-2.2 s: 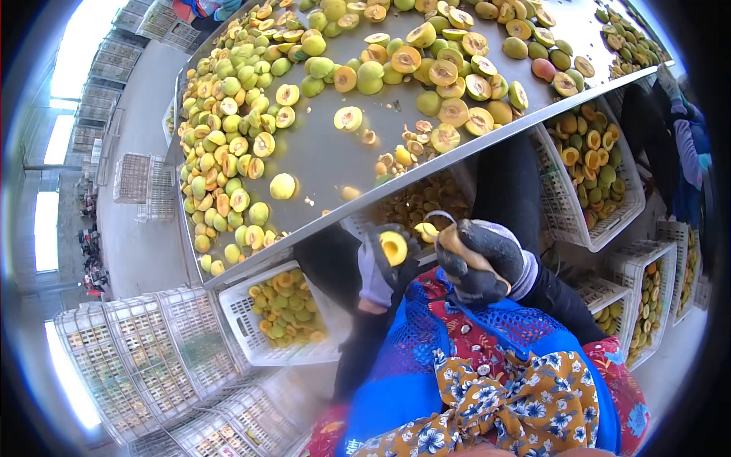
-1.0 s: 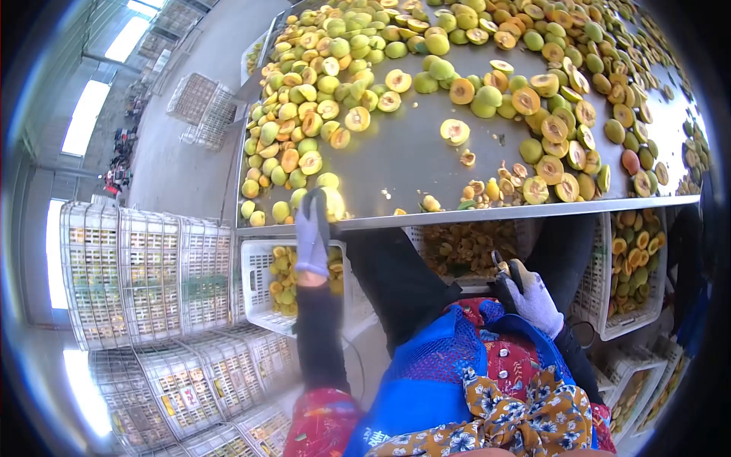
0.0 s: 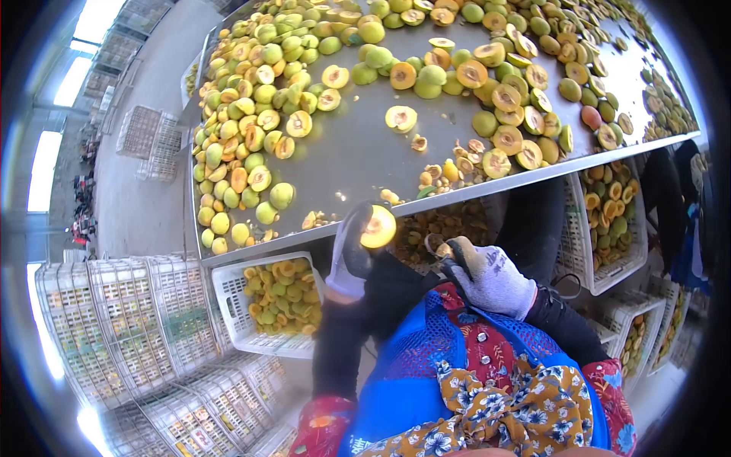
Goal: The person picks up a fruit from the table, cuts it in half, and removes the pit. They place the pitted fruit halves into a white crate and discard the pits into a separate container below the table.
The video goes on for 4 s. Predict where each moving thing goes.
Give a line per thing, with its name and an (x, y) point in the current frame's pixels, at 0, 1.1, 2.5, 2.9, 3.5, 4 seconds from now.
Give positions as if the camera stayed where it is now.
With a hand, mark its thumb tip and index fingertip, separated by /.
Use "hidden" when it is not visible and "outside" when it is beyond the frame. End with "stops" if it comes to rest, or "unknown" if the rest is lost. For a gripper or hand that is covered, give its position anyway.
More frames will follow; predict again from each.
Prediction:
wooden-handled pitting knife: (443, 250) (468, 263) (475, 251) (472, 249) (478, 230) (476, 259)
yellow-green fruit half: (378, 227) (495, 243) hidden hidden hidden hidden
yellow-green fruit half: (401, 119) (401, 119) (409, 120) (426, 195) (455, 237) (460, 251)
left hand: (377, 223)/(375, 211) (452, 225)/(467, 231) (409, 118)/(390, 105) (413, 181)/(424, 180) (459, 238)/(455, 223) (475, 263)/(460, 232)
right hand: (450, 267)/(455, 250) (471, 254)/(465, 276) (475, 268)/(473, 234) (474, 257)/(469, 232) (469, 246)/(471, 235) (470, 273)/(483, 262)

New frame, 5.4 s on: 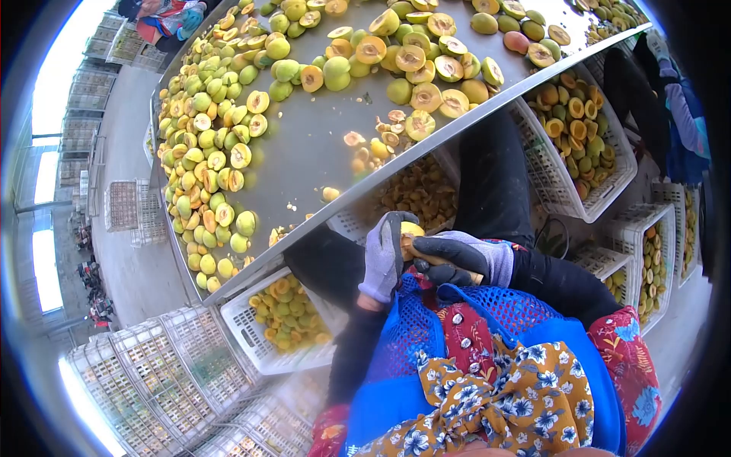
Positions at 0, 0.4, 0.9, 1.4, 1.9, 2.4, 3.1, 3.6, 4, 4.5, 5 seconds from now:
wooden-handled pitting knife: (423, 251) (421, 250) (403, 236) (388, 229) (391, 231) (404, 245) (404, 244) (397, 249) (396, 236) (395, 222) (389, 207)
yellow-green fruit half: (246, 223) (246, 223) (246, 223) (276, 201) (368, 228) (388, 222) (392, 221) (382, 228) (372, 232) (263, 298) hidden
yellow-green fruit half: (240, 242) (240, 242) (240, 242) (240, 242) (240, 242) (240, 242) (240, 242) (240, 242) (240, 242) (240, 242) (265, 214)
left hand: (400, 219)/(411, 221) (393, 218)/(409, 216) (269, 291)/(258, 291) (259, 204)/(273, 198) (377, 225)/(370, 205) (365, 216)/(383, 207) (351, 210)/(392, 201) (354, 214)/(385, 216) (390, 237)/(371, 218) (264, 290)/(253, 291) (249, 217)/(259, 209)
right hand: (418, 238)/(422, 263) (419, 232)/(422, 260) (405, 235)/(417, 254) (394, 241)/(403, 240) (389, 248)/(401, 230) (401, 234)/(407, 262) (406, 227)/(408, 256) (390, 239)/(395, 266) (395, 222)/(399, 250) (407, 239)/(399, 221) (399, 232)/(386, 193)

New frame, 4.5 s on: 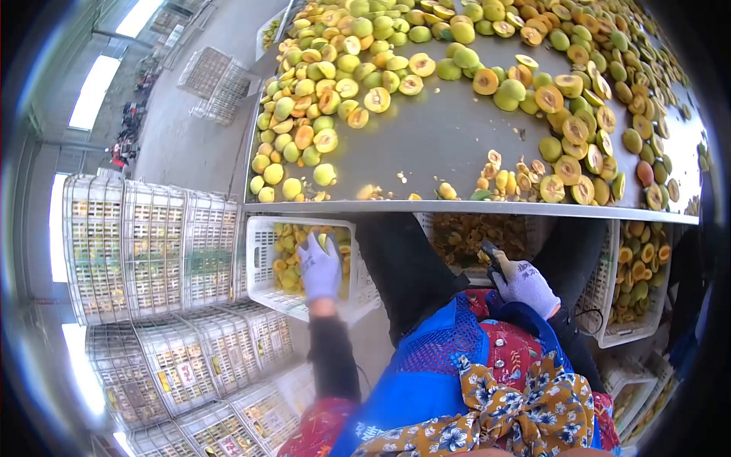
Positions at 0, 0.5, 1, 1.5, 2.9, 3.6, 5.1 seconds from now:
wooden-handled pitting knife: (493, 255) (503, 241) (512, 235) (512, 255) (499, 277) (521, 280) (499, 249)
yellow-green fruit half: (324, 175) (378, 169) (448, 207) (477, 231) (494, 254) (445, 252) hidden
left hand: (332, 236)/(317, 229) (364, 162)/(374, 160) (430, 184)/(454, 188) (485, 224)/(487, 216) (489, 244)/(493, 237) (447, 259)/(443, 237) (358, 113)/(344, 116)
right hand: (495, 274)/(496, 255) (499, 267)/(507, 229) (504, 247)/(517, 241) (514, 256)/(505, 274) (496, 281)/(491, 289) (530, 273)/(515, 296) (499, 270)/(503, 233)

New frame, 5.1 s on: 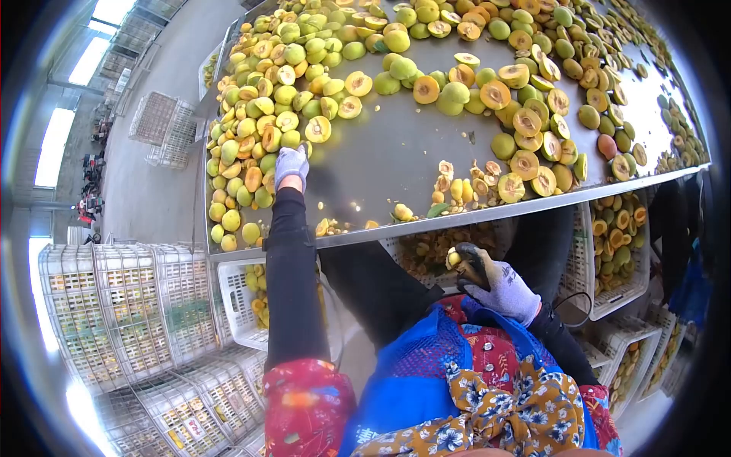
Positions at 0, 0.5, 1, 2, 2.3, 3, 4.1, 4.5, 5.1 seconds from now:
wooden-handled pitting knife: (464, 264) (482, 250) (468, 276) (473, 291) (485, 299) (506, 284) (473, 260) (468, 258) (467, 278)
yellow-green fruit half: (304, 149) (403, 226) (453, 271) (469, 275) (477, 275) (432, 271) hidden hidden hidden
yellow-green fruit half: (318, 129) (318, 129) (318, 129) (318, 129) (318, 129) (318, 129) (332, 132) (430, 234) (453, 269)
left hand: (301, 146)/(288, 151) (399, 221)/(405, 211) (473, 288)/(457, 251) (458, 261)/(466, 262) (465, 263)/(479, 263) (457, 276)/(441, 256) (337, 128)/(312, 123) (414, 211)/(429, 211) (462, 267)/(454, 248)
right hand: (467, 285)/(466, 248) (484, 262)/(487, 253) (464, 293)/(477, 278) (470, 303)/(477, 294) (490, 292)/(478, 314) (518, 281)/(502, 308) (474, 273)/(477, 270) (468, 272)/(476, 264) (464, 297)/(477, 283)

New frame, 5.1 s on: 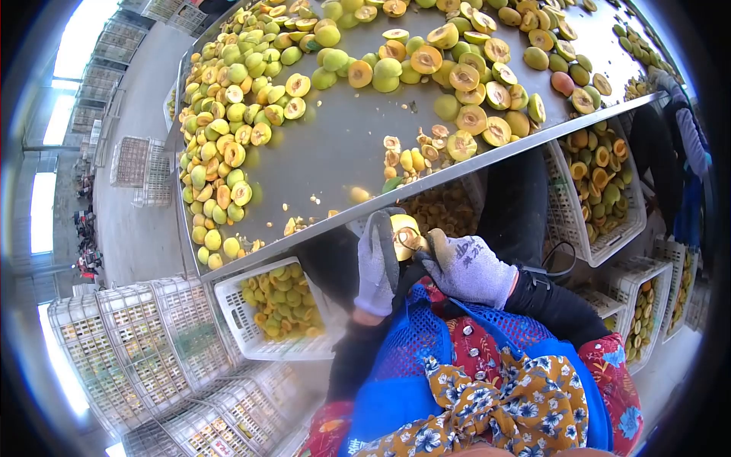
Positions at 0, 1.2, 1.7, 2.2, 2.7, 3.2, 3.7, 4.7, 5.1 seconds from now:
wooden-handled pitting knife: (423, 243) (437, 256) (435, 263) (442, 270) (442, 263) (439, 237) (439, 233) (415, 229) (418, 249)
yellow-green fruit half: (403, 236) (426, 243) (427, 249) (434, 250) (430, 236) hidden hidden hidden hidden
yellow-green fruit half: (259, 134) (259, 134) (259, 134) (259, 134) (259, 134) (259, 134) (259, 134) (388, 219) (402, 232)
left hand: (408, 232)/(400, 215) (409, 232)/(416, 228) (408, 237)/(415, 232) (408, 240)/(428, 233) (397, 225)/(415, 216) (260, 252)/(240, 248) (271, 113)/(263, 119) (401, 222)/(400, 204) (384, 225)/(395, 215)
right hand: (423, 263)/(436, 247) (434, 269)/(442, 265) (431, 272)/(441, 268) (444, 256)/(448, 282) (447, 248)/(448, 279) (439, 238)/(448, 260) (266, 117)/(271, 114) (414, 244)/(426, 234) (416, 269)/(418, 266)

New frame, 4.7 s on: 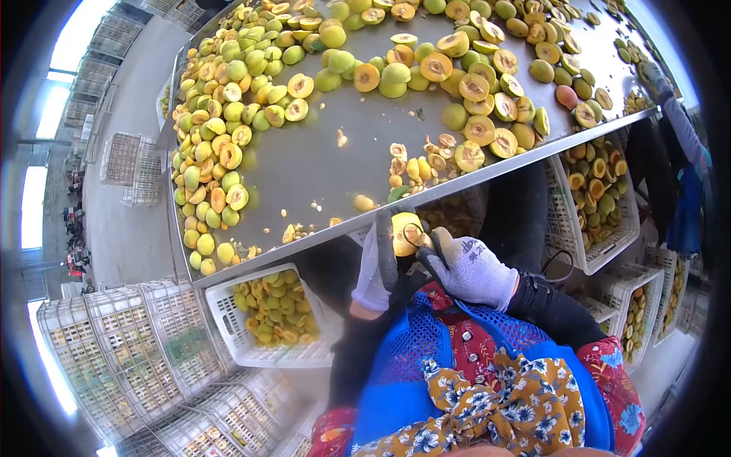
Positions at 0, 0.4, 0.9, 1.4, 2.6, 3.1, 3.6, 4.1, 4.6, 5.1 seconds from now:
wooden-handled pitting knife: (426, 241) (429, 262) (442, 273) (478, 266) (440, 235) (437, 243) (433, 254) (436, 269) (448, 276) (470, 262)
yellow-green fruit half: (405, 233) (418, 246) (437, 249) (410, 259) hidden hidden hidden hidden hidden hidden
yellow-green fruit half: (238, 197) (238, 197) (238, 197) (238, 197) (260, 191) (381, 222) (416, 242) (421, 245) (435, 249) hidden
left hand: (415, 235)/(412, 216) (396, 237)/(405, 227) (419, 238)/(430, 231) (425, 258)/(407, 237) (264, 195)/(246, 183) (358, 207)/(386, 205) (426, 245)/(411, 223) (412, 236)/(420, 230) (421, 236)/(437, 234) (304, 270)/(285, 267)
right hand: (426, 257)/(438, 246) (427, 282)/(428, 278) (443, 257)/(446, 286) (491, 251)/(485, 291) (442, 233)/(442, 248) (438, 257)/(448, 245) (431, 270)/(433, 271) (438, 298)/(425, 279) (448, 261)/(447, 287) (473, 260)/(467, 275)

